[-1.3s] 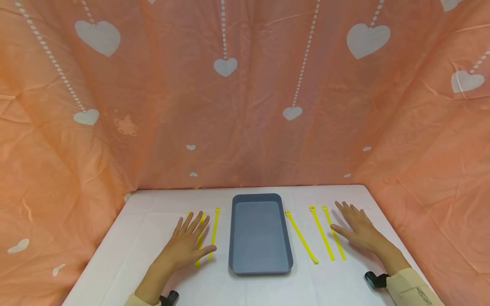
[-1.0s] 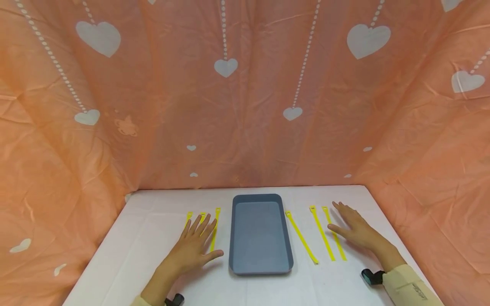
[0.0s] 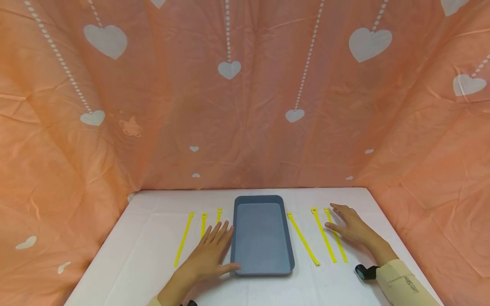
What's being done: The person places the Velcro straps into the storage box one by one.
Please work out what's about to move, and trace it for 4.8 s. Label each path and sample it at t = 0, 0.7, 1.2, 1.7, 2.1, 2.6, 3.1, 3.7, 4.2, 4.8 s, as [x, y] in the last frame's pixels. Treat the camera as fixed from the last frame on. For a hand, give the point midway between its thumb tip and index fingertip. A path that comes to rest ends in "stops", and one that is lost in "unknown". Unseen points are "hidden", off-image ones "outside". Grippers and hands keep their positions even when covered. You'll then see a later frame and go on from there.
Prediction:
yellow Velcro strap: [336, 235] [336, 235] [336, 235] [337, 235] [337, 235] [338, 234] [338, 234] [338, 231] [339, 226] [333, 213]
right hand: [325, 216] [325, 217] [327, 219] [326, 219] [327, 219] [327, 220] [327, 220] [327, 218] [325, 208] [323, 199]

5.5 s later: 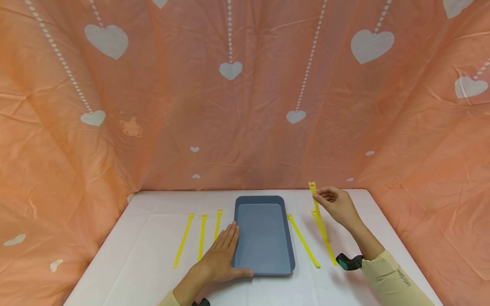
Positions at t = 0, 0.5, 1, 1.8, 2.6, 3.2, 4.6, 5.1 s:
yellow Velcro strap: [318, 212] [306, 211] [289, 216] [265, 226] [253, 229] [250, 233] [242, 237] [241, 237]
right hand: [311, 195] [302, 197] [288, 202] [265, 212] [253, 215] [249, 216] [241, 222] [241, 223]

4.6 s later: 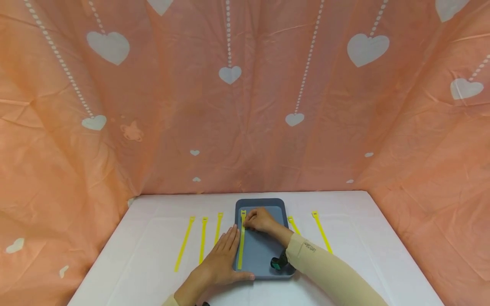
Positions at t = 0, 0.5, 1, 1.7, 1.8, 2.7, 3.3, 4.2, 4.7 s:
right hand: [241, 225] [241, 226] [242, 226] [244, 223] [245, 222] [260, 216] [271, 214] [292, 215] [304, 217]

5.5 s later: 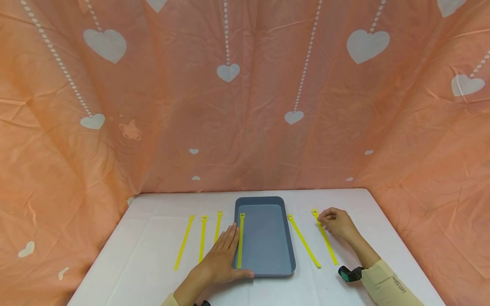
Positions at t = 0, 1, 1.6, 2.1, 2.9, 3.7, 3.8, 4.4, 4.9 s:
yellow Velcro strap: [325, 238] [325, 237] [330, 237] [330, 237] [329, 229] [324, 221] [323, 222] [313, 219] [302, 221]
right hand: [317, 220] [317, 223] [317, 223] [317, 224] [315, 215] [311, 207] [310, 205] [304, 203] [294, 204]

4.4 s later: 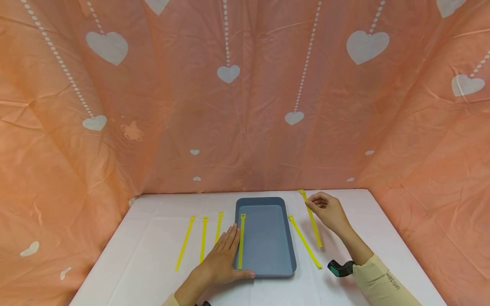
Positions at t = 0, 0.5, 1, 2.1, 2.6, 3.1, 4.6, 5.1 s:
yellow Velcro strap: [312, 219] [302, 221] [293, 224] [280, 225] [267, 232] [258, 233] [249, 240] [248, 241]
right hand: [304, 204] [295, 205] [287, 208] [278, 210] [266, 215] [257, 219] [247, 225] [247, 227]

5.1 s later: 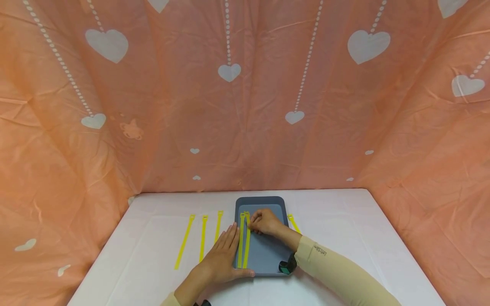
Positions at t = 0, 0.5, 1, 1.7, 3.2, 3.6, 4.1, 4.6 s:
right hand: [247, 226] [247, 227] [247, 227] [247, 228] [262, 220] [272, 216] [287, 213] [293, 222]

